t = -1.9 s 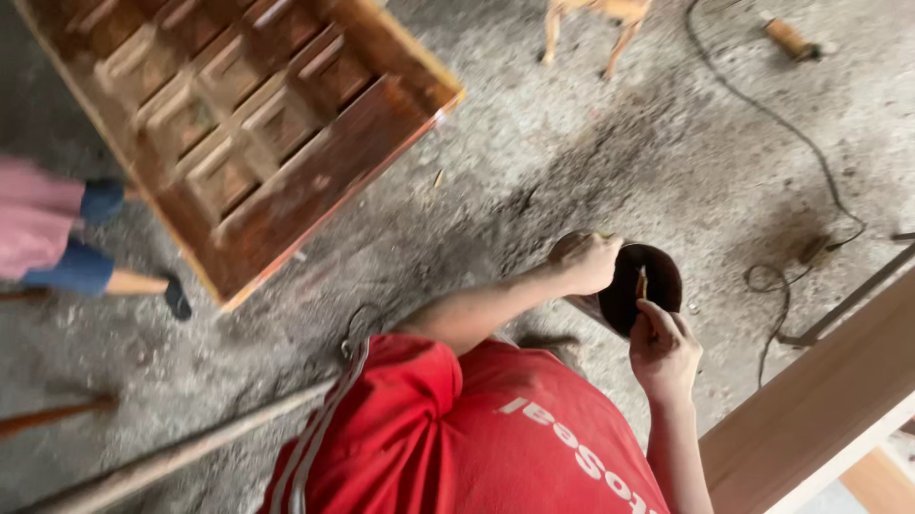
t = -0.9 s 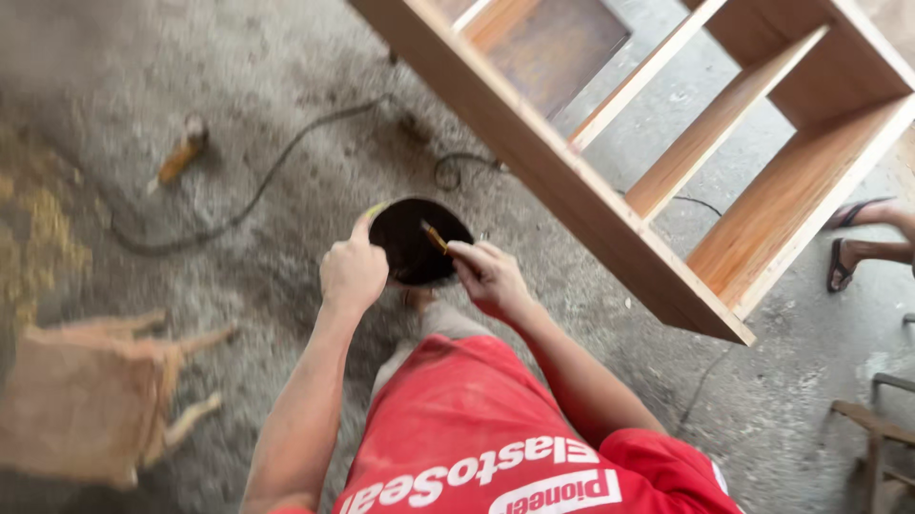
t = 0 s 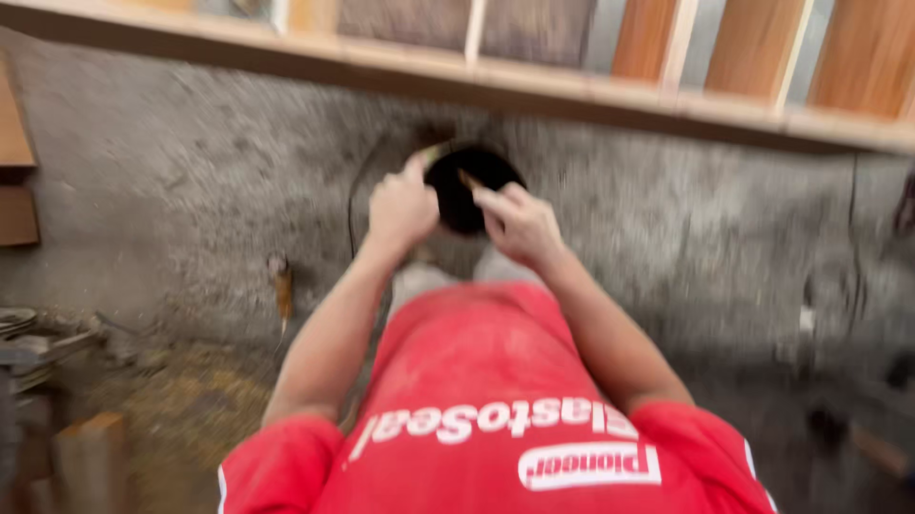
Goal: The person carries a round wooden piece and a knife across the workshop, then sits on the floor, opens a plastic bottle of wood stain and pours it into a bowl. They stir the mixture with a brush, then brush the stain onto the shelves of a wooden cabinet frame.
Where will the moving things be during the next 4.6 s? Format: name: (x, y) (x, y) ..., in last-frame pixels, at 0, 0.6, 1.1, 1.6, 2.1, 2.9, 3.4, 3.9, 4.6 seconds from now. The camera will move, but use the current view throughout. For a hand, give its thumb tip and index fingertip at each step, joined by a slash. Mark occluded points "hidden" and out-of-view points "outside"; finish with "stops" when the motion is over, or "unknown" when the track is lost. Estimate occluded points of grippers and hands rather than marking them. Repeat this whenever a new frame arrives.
green and yellow metal can: (469, 186) (490, 215) (512, 190) (496, 225) (538, 230) (571, 194) (521, 189) (484, 164) (368, 158)
yellow-handled paintbrush: (472, 183) (511, 211) (560, 211) (517, 235) (542, 228) (608, 186) (554, 201) (515, 192) (540, 151)
left hand: (422, 190)/(421, 159) (448, 201)/(456, 177) (471, 181)/(472, 154) (461, 212)/(468, 186) (498, 216)/(510, 191) (537, 176)/(549, 151) (487, 166)/(498, 146) (446, 146)/(459, 124) (331, 137)/(340, 117)
right hand: (487, 211)/(476, 196) (519, 240)/(519, 225) (581, 230)/(576, 216) (533, 254)/(532, 245) (552, 246)/(555, 239) (602, 206)/(612, 196) (560, 229)/(564, 220) (520, 222)/(530, 208) (545, 159)/(542, 157)

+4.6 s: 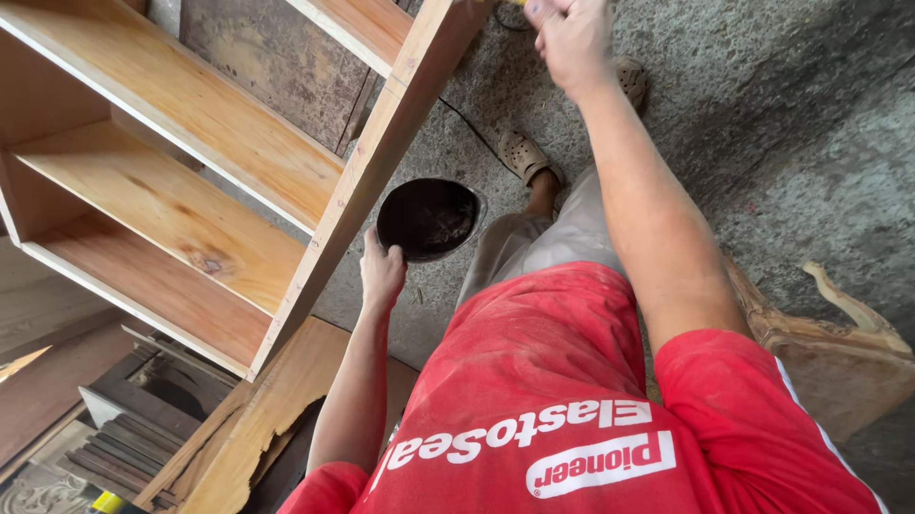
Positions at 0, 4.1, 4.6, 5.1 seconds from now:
green and yellow metal can: (429, 218) (506, 142) (492, 169) (462, 206)
yellow-handled paintbrush: (518, 3) hidden outside (509, 7)
left hand: (392, 247)/(381, 223) (462, 181)/(438, 146) (451, 201)/(433, 176) (421, 237)/(409, 209)

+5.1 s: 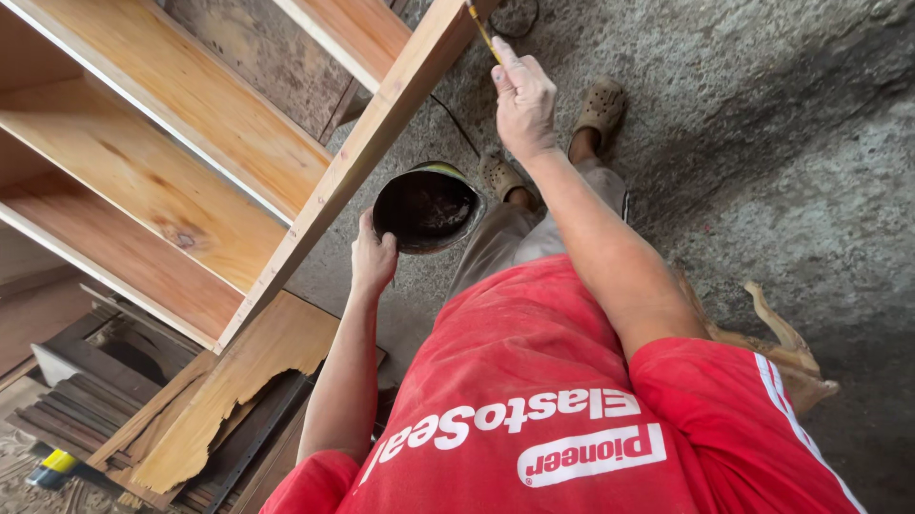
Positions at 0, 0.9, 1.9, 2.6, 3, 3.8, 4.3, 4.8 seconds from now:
green and yellow metal can: (427, 208) (390, 232) (396, 217) (415, 214) (414, 225) (358, 249) (336, 257) (353, 282)
yellow-handled paintbrush: (485, 31) hidden hidden (454, 228) (411, 219) (369, 244) (346, 237) hidden
left hand: (385, 234)/(376, 206) (356, 255)/(343, 230) (398, 238)/(379, 202) (403, 219)/(394, 202) (393, 240)/(381, 221) (341, 270)/(321, 251) (319, 279)/(303, 261) (334, 305)/(322, 289)

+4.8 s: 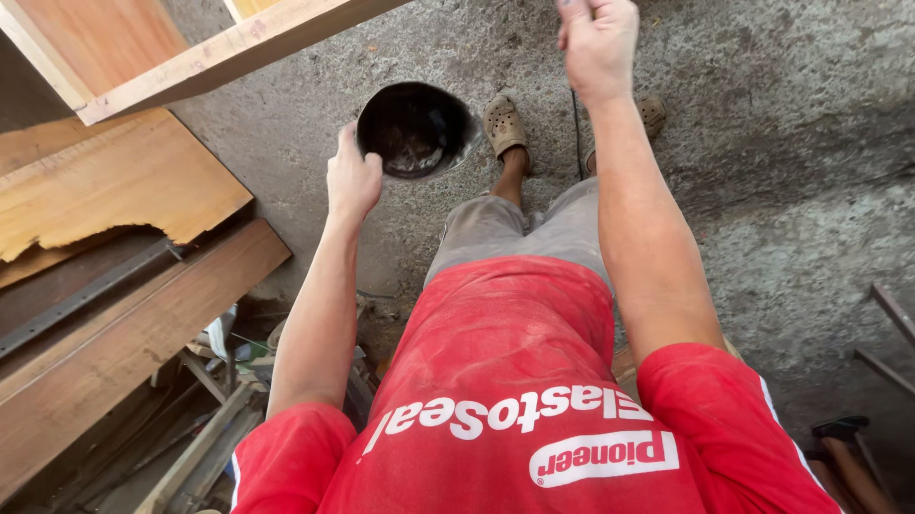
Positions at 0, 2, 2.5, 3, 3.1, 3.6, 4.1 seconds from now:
green and yellow metal can: (416, 130) (428, 141) (457, 145) (465, 144) (464, 148) (422, 168) (403, 183)
yellow-handled paintbrush: hidden outside outside outside outside (496, 6) outside
left hand: (369, 153)/(355, 117) (376, 159)/(367, 117) (409, 162)/(399, 123) (417, 163)/(408, 126) (414, 166)/(404, 130) (378, 194)/(363, 163) (366, 210)/(350, 183)
right hand: outside outside outside outside outside (508, 46)/(508, 17) (503, 15)/outside

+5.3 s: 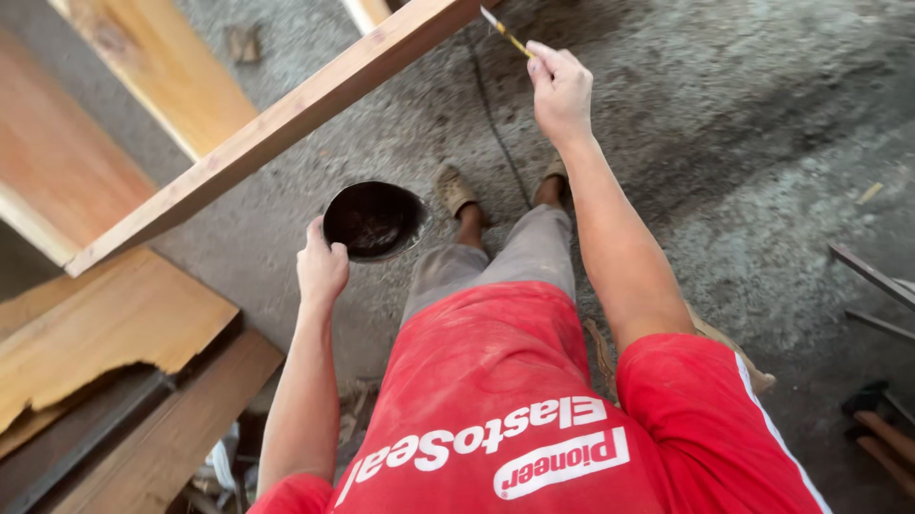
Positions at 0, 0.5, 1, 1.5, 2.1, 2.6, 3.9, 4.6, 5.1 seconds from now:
green and yellow metal can: (376, 221) (529, 131) (863, 34) outside outside outside outside outside outside
yellow-handled paintbrush: (509, 36) (699, 164) outside outside outside outside outside outside outside
left hand: (335, 244)/(320, 217) (476, 128)/(475, 81) (825, 14)/outside outside outside outside outside outside outside
right hand: (532, 57)/(527, 40) (715, 182)/(720, 166) outside outside outside outside outside outside outside

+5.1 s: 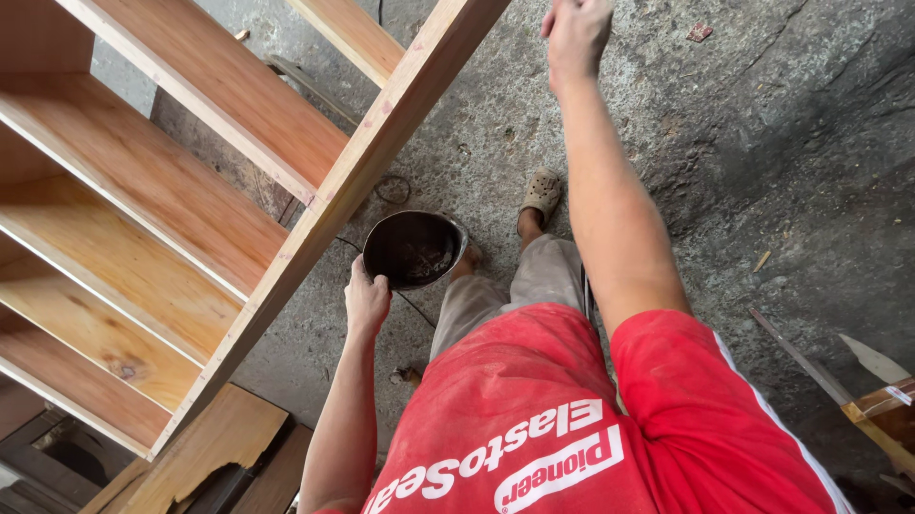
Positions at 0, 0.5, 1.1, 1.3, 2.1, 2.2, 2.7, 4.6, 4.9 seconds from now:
green and yellow metal can: (415, 250) (411, 254) (396, 285) (388, 300) (348, 414) (362, 426) (392, 432) (333, 444) hidden
yellow-handled paintbrush: (508, 43) (498, 55) (431, 116) (402, 158) (391, 228) (387, 207) (310, 154) hidden hidden
left hand: (378, 279)/(368, 254) (374, 283)/(363, 259) (363, 315)/(351, 292) (357, 331)/(344, 309) (345, 436)/(335, 433) (361, 446)/(356, 444) (392, 455)/(394, 454) (327, 447)/(325, 440) (333, 447)/(327, 447)
right hand: outside/(530, 3) (506, 72)/(505, 48) (435, 132)/(433, 110) (405, 171)/(403, 148) (402, 241)/(398, 221) (405, 219)/(398, 203) (336, 160)/(331, 152) unknown

